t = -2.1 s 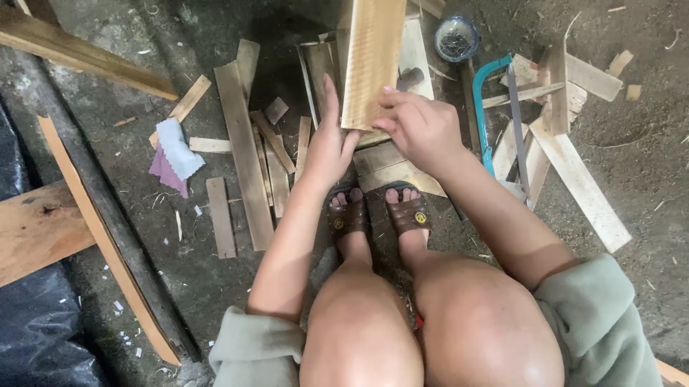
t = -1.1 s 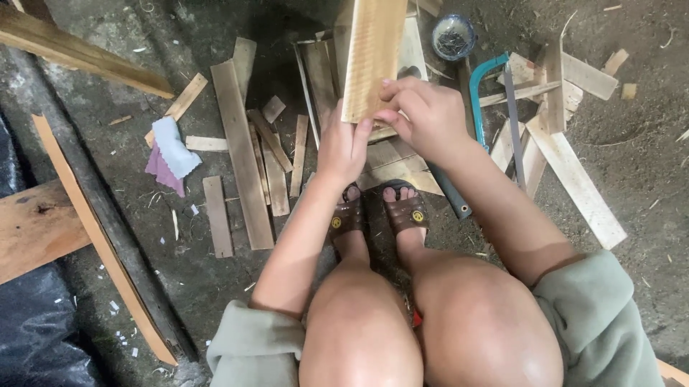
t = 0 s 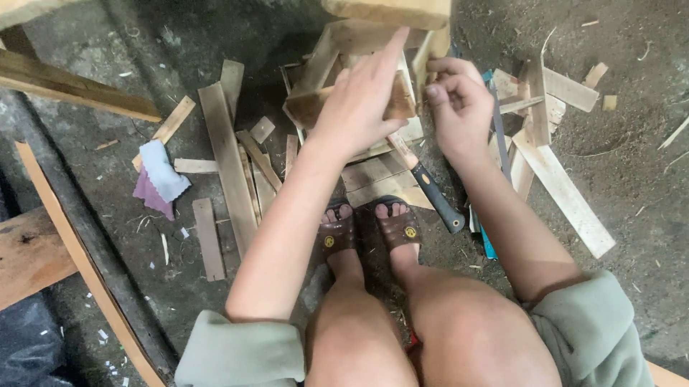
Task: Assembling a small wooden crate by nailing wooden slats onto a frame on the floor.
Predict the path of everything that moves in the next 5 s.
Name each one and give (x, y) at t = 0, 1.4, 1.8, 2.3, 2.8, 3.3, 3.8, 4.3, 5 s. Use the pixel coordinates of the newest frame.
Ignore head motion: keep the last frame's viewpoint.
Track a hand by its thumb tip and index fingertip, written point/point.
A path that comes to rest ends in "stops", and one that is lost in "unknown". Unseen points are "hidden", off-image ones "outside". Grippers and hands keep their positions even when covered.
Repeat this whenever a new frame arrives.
wooden slat frame: (361, 73) (375, 84) (379, 85) (376, 86) (373, 89) (370, 88) (360, 77) (342, 72) (344, 77)
left hand: (409, 127)/(404, 28) (408, 138)/(444, 52) (404, 148)/(450, 69) (414, 141)/(460, 82) (393, 146)/(449, 87) (400, 145)/(427, 69) (384, 132)/(349, 109) (365, 147)/(328, 122) (367, 144)/(334, 107)
right hand: (426, 82)/(430, 95) (442, 152)/(440, 144) (446, 151)/(444, 147) (438, 155)/(437, 152) (433, 158)/(430, 154) (436, 140)/(431, 135) (384, 115)/(392, 120) (363, 132)/(348, 128) (353, 145)/(349, 128)

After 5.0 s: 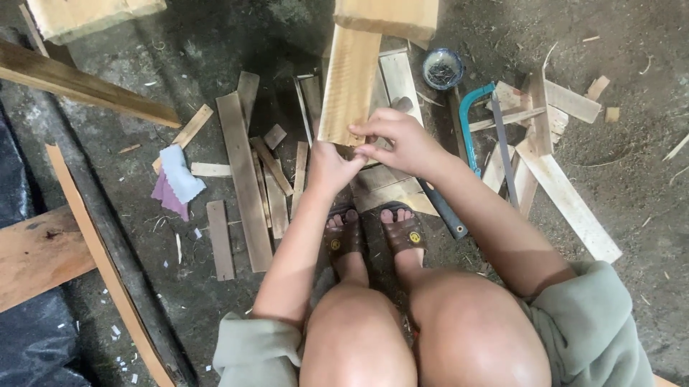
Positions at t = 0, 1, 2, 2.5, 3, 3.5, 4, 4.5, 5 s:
left hand: (369, 147)/(339, 113) (374, 151)/(336, 122) (348, 149)/(350, 126) (348, 149)/(350, 126) (349, 149)/(348, 129) (349, 150)/(347, 130) (348, 150)/(346, 130) (351, 152)/(345, 134) (349, 152)/(344, 136)

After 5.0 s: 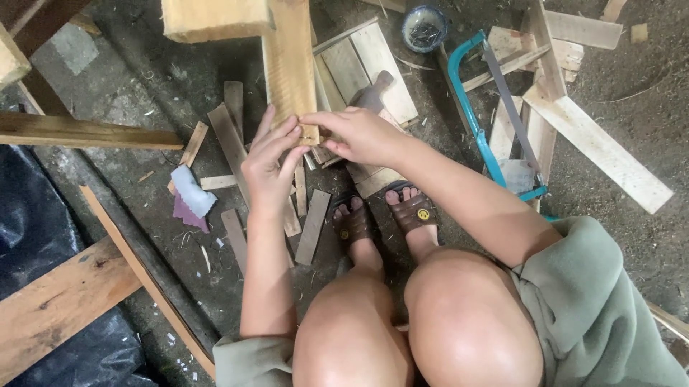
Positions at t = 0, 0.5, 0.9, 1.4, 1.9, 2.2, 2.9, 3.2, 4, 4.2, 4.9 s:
wooden slat frame: (291, 73) (291, 69) (291, 70) (283, 86) (277, 83) (281, 74) (280, 70) (280, 63) (272, 67) stops
claw hammer with wooden handle: (388, 118) (388, 118) (388, 118) (404, 138) (401, 116) (417, 121) (370, 159) (368, 153) (376, 150) (381, 130) (361, 123)
left hand: (312, 147)/(303, 132) (318, 140)/(311, 131) (313, 136)/(309, 140) (304, 135)/(303, 141) (302, 136)/(298, 140) (320, 141)/(305, 132) (316, 145)/(241, 114) (319, 145)/(241, 113) (316, 143)/(280, 116) (316, 140)/(301, 125) (311, 139)/(301, 133)
right hand: (328, 144)/(302, 120) (330, 144)/(303, 119) (328, 145)/(303, 119) (401, 137)/(415, 124) (403, 140)/(415, 135) (416, 145)/(420, 140) (391, 185)/(393, 169) (387, 178)/(391, 161) (390, 176)/(387, 164) (395, 159)/(395, 147) (373, 147)/(381, 145)

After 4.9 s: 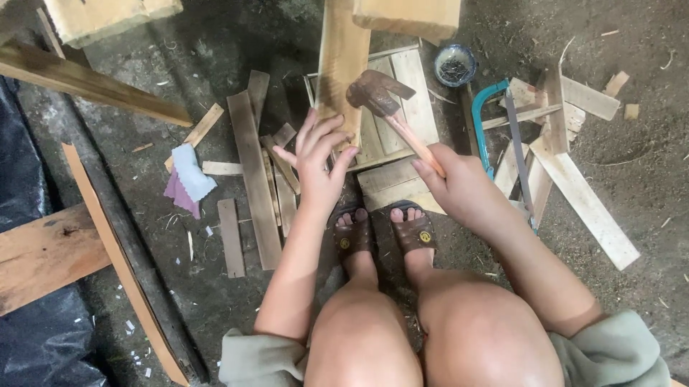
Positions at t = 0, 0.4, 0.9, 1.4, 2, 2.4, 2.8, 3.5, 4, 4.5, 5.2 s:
claw hammer with wooden handle: (411, 140) (411, 139) (407, 139) (408, 135) (415, 143) (410, 169) (415, 170) (418, 171) (416, 170) (418, 170) (403, 144)
left hand: (359, 146)/(351, 138) (358, 143)/(351, 143) (349, 138)/(348, 146) (355, 141)/(353, 147) (351, 139)/(349, 144) (351, 139)/(346, 146) (350, 141)/(346, 147) (354, 140)/(349, 146) (362, 151)/(312, 114) (366, 150)/(291, 114) (365, 150)/(288, 113)
right hand: (421, 164)/(425, 165) (420, 164)/(424, 163) (416, 166)/(418, 165) (417, 163)/(420, 161) (428, 171)/(428, 170) (425, 198)/(424, 195) (432, 201)/(432, 199) (434, 200)/(432, 199) (432, 199)/(430, 196) (433, 197)/(433, 195) (421, 169)/(429, 184)

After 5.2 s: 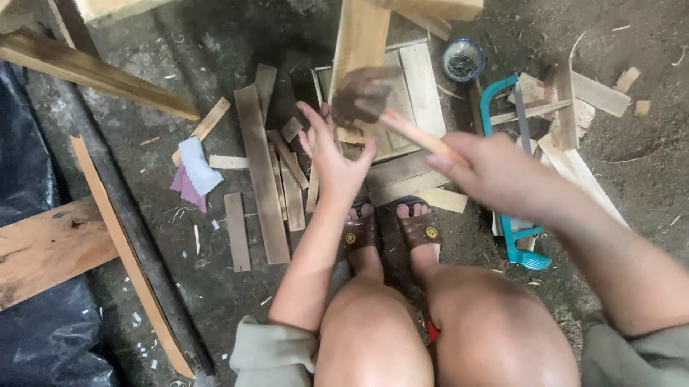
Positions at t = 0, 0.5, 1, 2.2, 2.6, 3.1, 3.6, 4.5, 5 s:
claw hammer with wooden handle: (415, 134) (429, 111) (413, 119) (409, 127) (406, 128) (396, 142) (392, 151) (397, 155) (391, 149)
left hand: (374, 142)/(298, 103) (370, 139)/(301, 107) (367, 135)/(292, 105) (365, 142)/(287, 102) (367, 142)/(293, 101) (364, 140)/(334, 107) (362, 144)/(323, 106) (355, 141)/(333, 104) (352, 143)/(319, 108)
right hand: (432, 159)/(440, 175) (453, 140)/(491, 167) (433, 149)/(454, 172) (432, 152)/(444, 167) (427, 153)/(446, 171) (416, 160)/(424, 168) (409, 172)/(425, 181) (415, 179)/(428, 187) (408, 168)/(415, 180)

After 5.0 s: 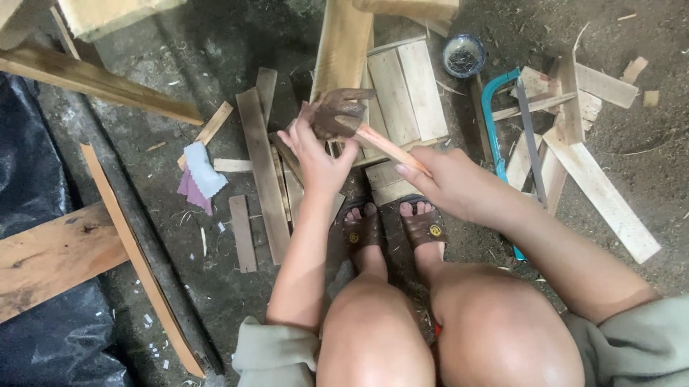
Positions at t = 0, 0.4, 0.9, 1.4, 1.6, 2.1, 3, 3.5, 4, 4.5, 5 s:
wooden slat frame: (340, 62) (343, 62) (338, 58) (337, 54) (341, 58) (342, 55) (348, 59) (344, 60) (347, 59) (346, 62) (340, 81)
claw hammer with wooden handle: (386, 147) (390, 142) (386, 146) (403, 125) (399, 134) (403, 128) (417, 116) (410, 135) (412, 118) (447, 133) (465, 145)
left hand: (349, 142)/(315, 109) (356, 139)/(317, 105) (348, 137)/(317, 108) (356, 137)/(274, 98) (358, 138)/(274, 104) (356, 141)/(278, 102) (363, 142)/(290, 100) (362, 139)/(284, 100) (363, 139)/(289, 99) (361, 135)/(323, 92) (331, 130)/(341, 123)
right hand: (403, 166)/(411, 178) (407, 162)/(425, 172) (402, 166)/(418, 175) (423, 152)/(435, 167) (421, 157)/(439, 171) (428, 152)/(438, 171) (434, 142)/(449, 161) (426, 159)/(435, 173) (430, 153)/(439, 164) (461, 162)/(469, 178) (467, 161)/(461, 179)

